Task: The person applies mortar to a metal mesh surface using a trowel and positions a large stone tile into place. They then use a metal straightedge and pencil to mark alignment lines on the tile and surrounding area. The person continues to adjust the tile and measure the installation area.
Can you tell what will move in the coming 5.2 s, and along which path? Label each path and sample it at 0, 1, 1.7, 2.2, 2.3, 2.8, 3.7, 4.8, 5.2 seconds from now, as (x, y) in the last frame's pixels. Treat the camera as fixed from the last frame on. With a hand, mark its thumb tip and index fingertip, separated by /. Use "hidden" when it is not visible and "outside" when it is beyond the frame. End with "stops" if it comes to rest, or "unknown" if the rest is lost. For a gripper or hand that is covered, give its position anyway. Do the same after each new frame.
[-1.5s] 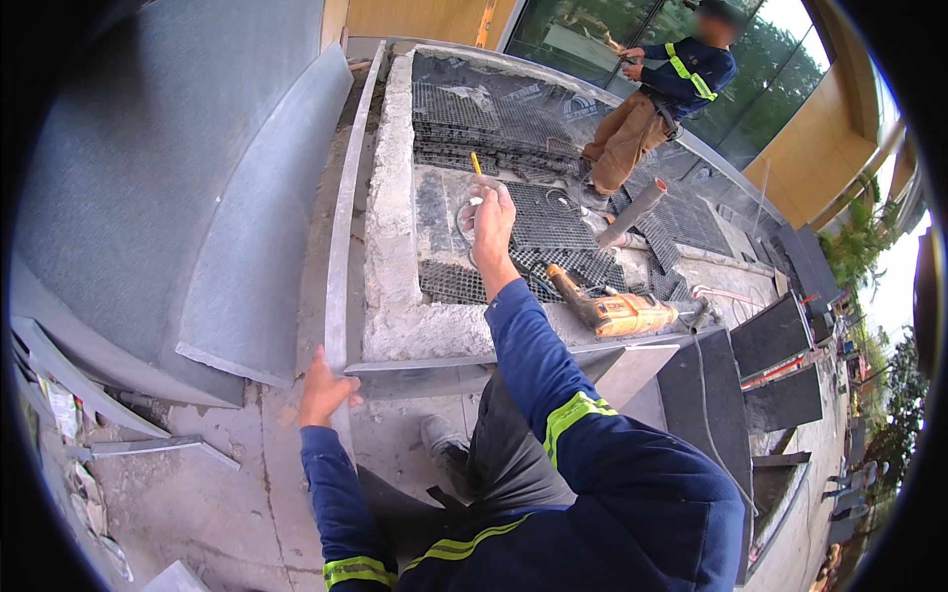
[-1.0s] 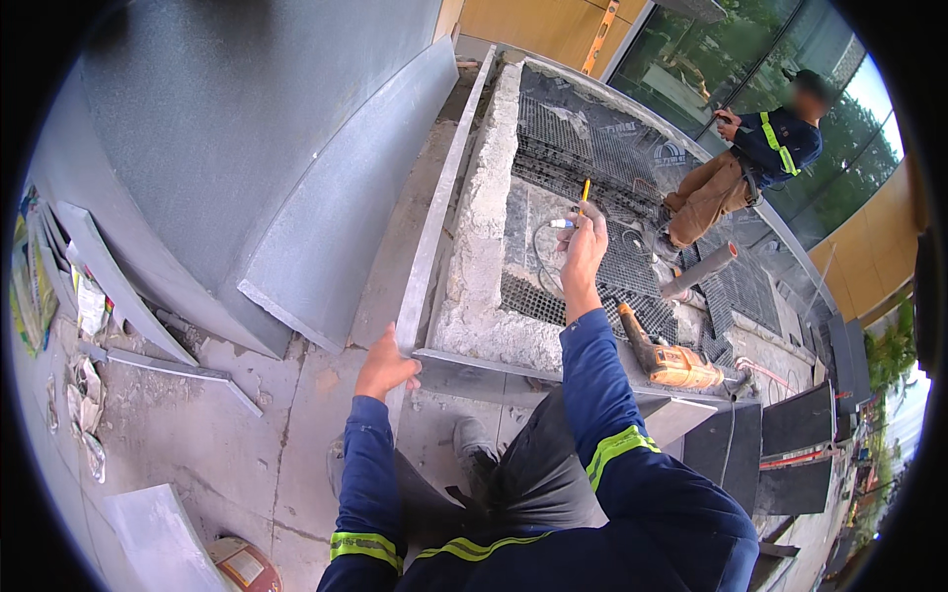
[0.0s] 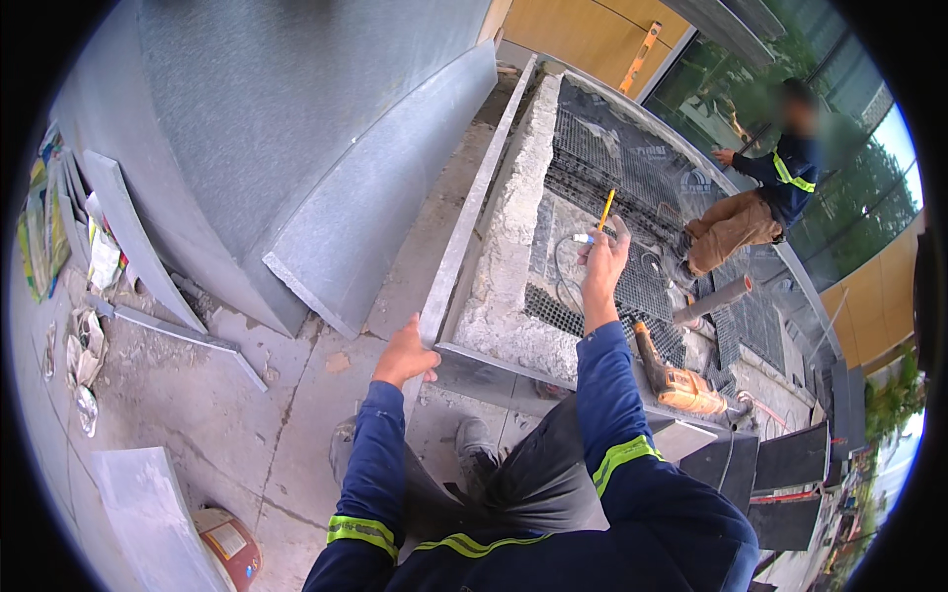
yellow pencil: (606, 212) (665, 210) (707, 209) (681, 212) (644, 219) (548, 253) (498, 244) (563, 327) (623, 363)
long gray stone tile: (478, 194) (485, 185) (478, 189) (478, 198) (476, 200) (458, 237) (481, 186) (469, 234) (457, 268)
left hand: (431, 359)/(411, 318) (428, 357)/(413, 316) (425, 358)/(405, 317) (429, 362)/(412, 321) (428, 362)/(410, 322) (429, 357)/(411, 315) (427, 366)/(421, 329) (416, 363)/(414, 366) (411, 377)/(400, 386)
right hand: (598, 232)/(613, 218) (652, 226)/(655, 218) (700, 216)/(701, 209) (677, 223)/(675, 215) (642, 235)/(639, 227) (552, 274)/(557, 249) (505, 273)/(505, 251) (587, 354)/(572, 342) (638, 385)/(625, 379)

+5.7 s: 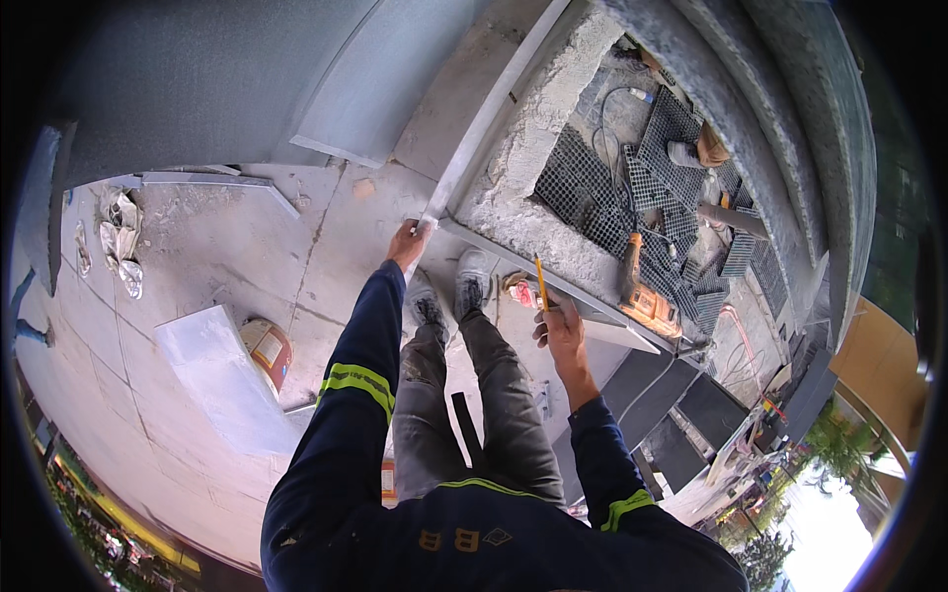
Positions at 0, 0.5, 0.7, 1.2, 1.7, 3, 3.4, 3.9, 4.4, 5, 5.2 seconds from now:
yellow pencil: (541, 284) (513, 267) (512, 258) (539, 108) (521, 90) stops
long gray stone tile: (499, 95) (492, 105) (483, 117) (494, 95) (489, 107) stops
right hand: (549, 313)/(544, 294) (525, 293)/(519, 276) (526, 283)/(521, 267) (550, 121)/(551, 116) (528, 87)/(541, 78) (524, 84)/(537, 79) stops

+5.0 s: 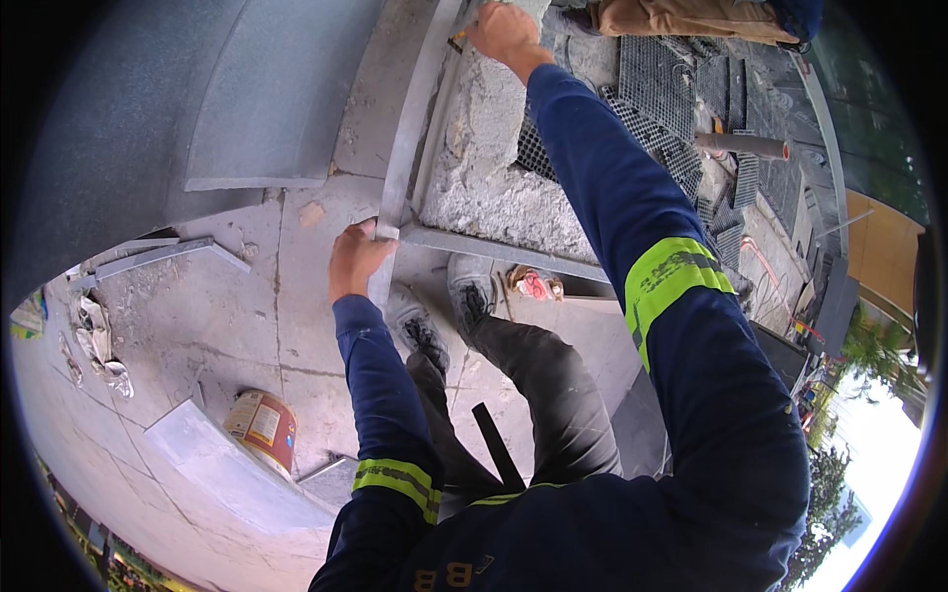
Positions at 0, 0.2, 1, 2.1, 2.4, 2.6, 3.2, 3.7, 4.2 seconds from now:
yellow pencil: (461, 36) (464, 36) (462, 35) (463, 37) (492, 22) (535, 70) (601, 92) (478, 62) (451, 14)
long gray stone tile: (428, 74) (431, 74) (428, 74) (430, 70) (438, 57) (441, 36) (442, 39) (465, 50) (432, 69)
left hand: (391, 244)/(373, 223) (392, 244)/(375, 225) (393, 245)/(375, 226) (391, 244)/(376, 223) (398, 252)/(376, 232) (409, 255)/(389, 244) (401, 251)/(388, 243) (412, 247)/(399, 236) (409, 254)/(385, 242)
right hand: (472, 25)/(482, 24) (475, 23)/(482, 22) (476, 24)/(484, 22) (472, 26)/(484, 21) (511, 22)/(515, 19) (570, 82)/(561, 76) (628, 111)/(622, 111) (464, 83)/(467, 78) (458, 32)/(465, 30)

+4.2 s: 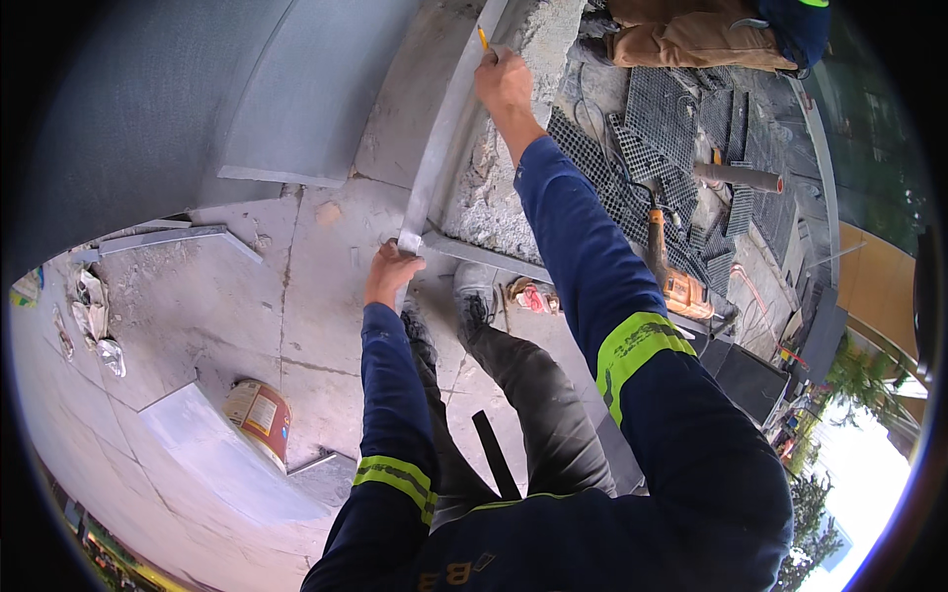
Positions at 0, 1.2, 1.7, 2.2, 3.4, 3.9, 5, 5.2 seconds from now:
yellow pencil: (484, 41) hidden (455, 79) (462, 80) hidden hidden hidden (447, 86)
long gray stone tile: (458, 89) (454, 72) (434, 73) (424, 71) (422, 75) (417, 77) (431, 69) (429, 53)
left hand: (422, 261)/(399, 247) (415, 251)/(399, 234) (385, 243)/(372, 232) (379, 234)/(366, 220) (379, 234)/(361, 218) (377, 234)/(358, 218) (381, 229)/(366, 214) (381, 226)/(363, 208)
right hand: (490, 60)/(495, 58) (458, 93)/(461, 84) (464, 83)/(458, 79) (446, 87)/(448, 87) (447, 99)/(461, 89) (441, 94)/(458, 89) (446, 103)/(456, 97) (430, 106)/(432, 114)

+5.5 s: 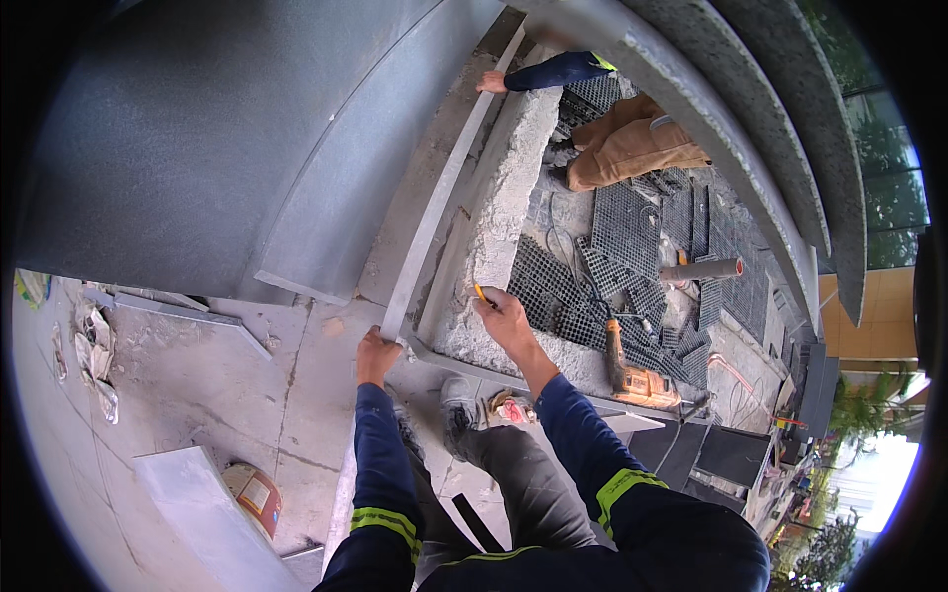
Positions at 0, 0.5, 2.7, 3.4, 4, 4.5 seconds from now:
yellow pencil: (481, 295) (557, 390) (510, 361) (571, 400) (629, 454) (621, 473)
long gray stone tile: (450, 175) (431, 256) (454, 201) (448, 272) (561, 14) (561, 14)
left hand: (396, 344)/(378, 328) (404, 359)/(396, 344) (408, 362)/(393, 340) (413, 415)/(409, 404) unknown
right hand: (476, 300)/(473, 293) (553, 392)/(553, 389) (505, 365)/(511, 355) (569, 410)/(570, 398) (624, 456)/(615, 460) (621, 475)/(611, 480)

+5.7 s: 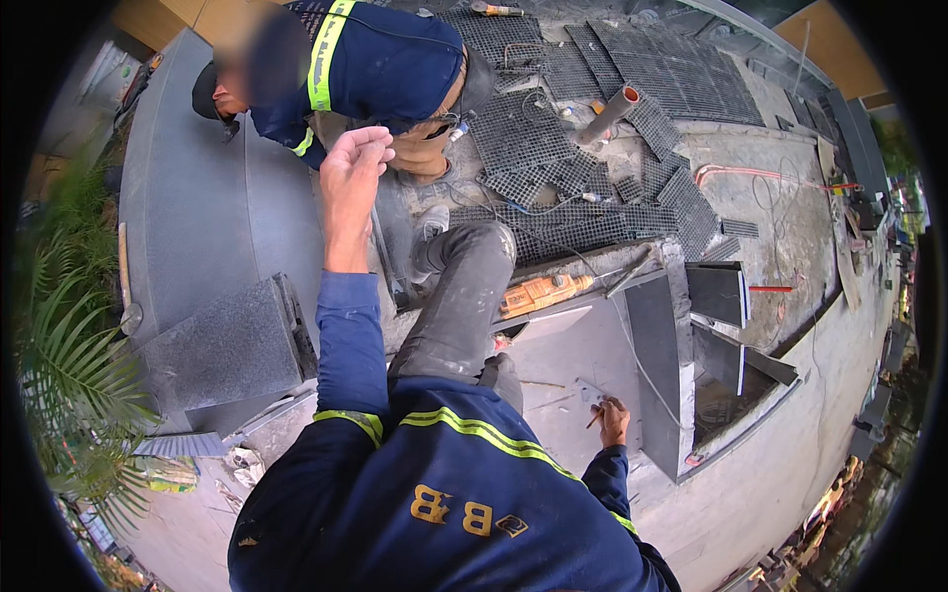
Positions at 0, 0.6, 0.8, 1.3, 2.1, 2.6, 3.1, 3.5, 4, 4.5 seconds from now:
yellow pencil: (595, 417) (622, 150) (668, 141) (498, 23) outside outside (309, 10) (287, 60) (308, 99) (311, 99)
long gray stone tile: (293, 71) (293, 71) (293, 71) (293, 71) (293, 71) (293, 71) (293, 71) (293, 71) (299, 103) (293, 85)
left hand: (378, 141)/(383, 132) (367, 8)/outside (365, 7)/outside (358, 0)/outside outside outside outside (303, 15)/(298, 17) (321, 60)/(317, 63) (328, 63)/(326, 66)
right hand: (606, 403)/(603, 397) (612, 129)/(608, 138) (680, 135)/(681, 142) (586, 107)/(584, 116) outside outside (311, 14)/(314, 16) (287, 60)/(288, 63) (309, 97)/(308, 100) (314, 98)/(311, 103)

